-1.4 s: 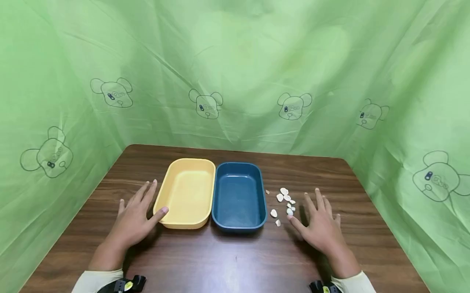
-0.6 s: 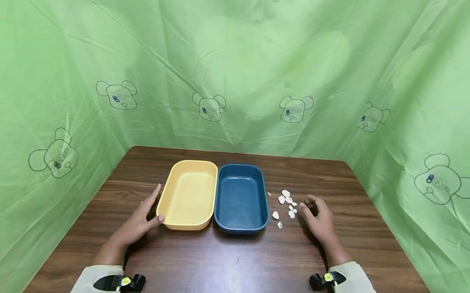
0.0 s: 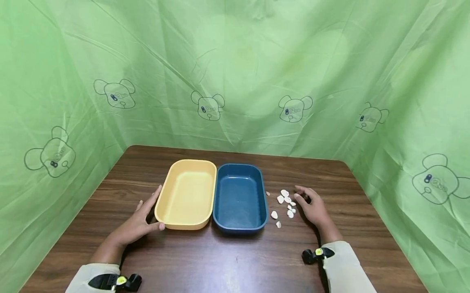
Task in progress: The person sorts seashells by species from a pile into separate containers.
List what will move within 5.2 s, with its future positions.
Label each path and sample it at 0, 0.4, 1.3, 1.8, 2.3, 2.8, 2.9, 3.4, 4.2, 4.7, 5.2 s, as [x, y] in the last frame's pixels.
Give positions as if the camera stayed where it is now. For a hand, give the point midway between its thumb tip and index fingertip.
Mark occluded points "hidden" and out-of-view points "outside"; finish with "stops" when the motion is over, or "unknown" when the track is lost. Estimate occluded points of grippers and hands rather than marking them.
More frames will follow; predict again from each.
white oval seashell: [284, 193] [284, 193] [284, 193] [285, 193] [285, 193] [287, 188] [286, 186] [274, 181] [256, 181] [251, 188] [251, 188]
right hand: [295, 191] [291, 189] [287, 191] [286, 192] [285, 193] [288, 189] [286, 187] [274, 182] [255, 181] [255, 180] [262, 181]

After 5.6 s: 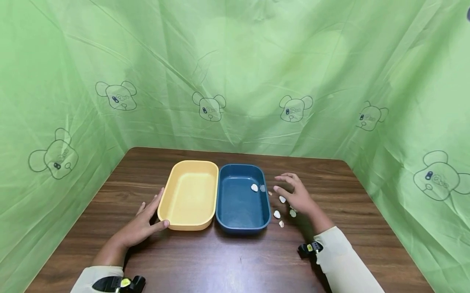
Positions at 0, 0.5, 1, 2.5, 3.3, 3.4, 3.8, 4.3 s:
right hand: [274, 184] [287, 189] [291, 193] [290, 200] stops

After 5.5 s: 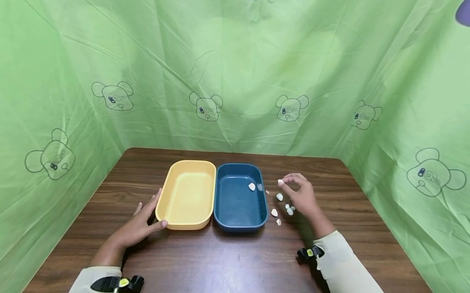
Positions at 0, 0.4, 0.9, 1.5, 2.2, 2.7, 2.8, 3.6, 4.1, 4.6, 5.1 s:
small white seashell: [281, 181] [268, 184] [259, 183] [252, 197] stops
right hand: [280, 185] [267, 185] [258, 185] [263, 185] [276, 186] [280, 190] [281, 191] [279, 198] stops

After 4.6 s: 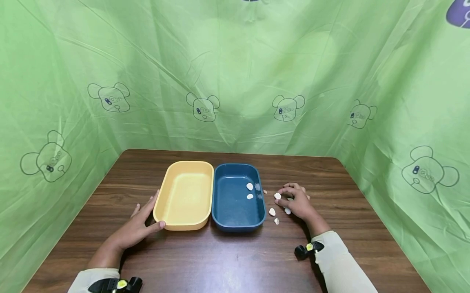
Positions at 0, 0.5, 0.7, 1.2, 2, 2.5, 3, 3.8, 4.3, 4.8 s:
white rounded seashell: [278, 196] [278, 194] [279, 193] [278, 188] [266, 185] [259, 186] [251, 201] stops
right hand: [276, 199] [278, 197] [278, 196] [277, 190] [264, 187] [257, 188] [260, 187] [272, 188] [277, 192] [279, 198]

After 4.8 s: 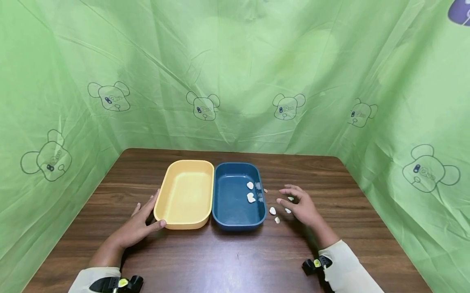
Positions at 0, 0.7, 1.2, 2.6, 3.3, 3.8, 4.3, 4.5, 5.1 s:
white teardrop seashell: [272, 211] [272, 211] [272, 210] [273, 206] [275, 199] [273, 191] [265, 191] [262, 191] [256, 206]
right hand: [279, 197] [273, 208] [271, 211] [272, 209] [275, 200] [271, 192] [263, 191] [260, 193] [257, 193]

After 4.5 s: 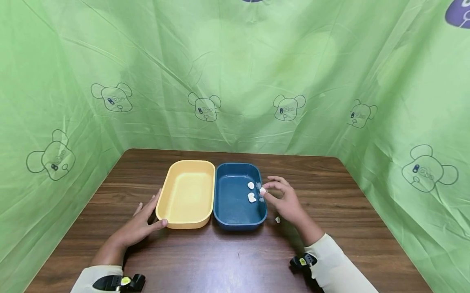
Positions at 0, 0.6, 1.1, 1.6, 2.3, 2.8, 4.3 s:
white teardrop seashell: [263, 190] [256, 206] stops
right hand: [260, 193] [258, 193] [263, 192] [272, 193] [283, 197] [287, 201] [287, 211]

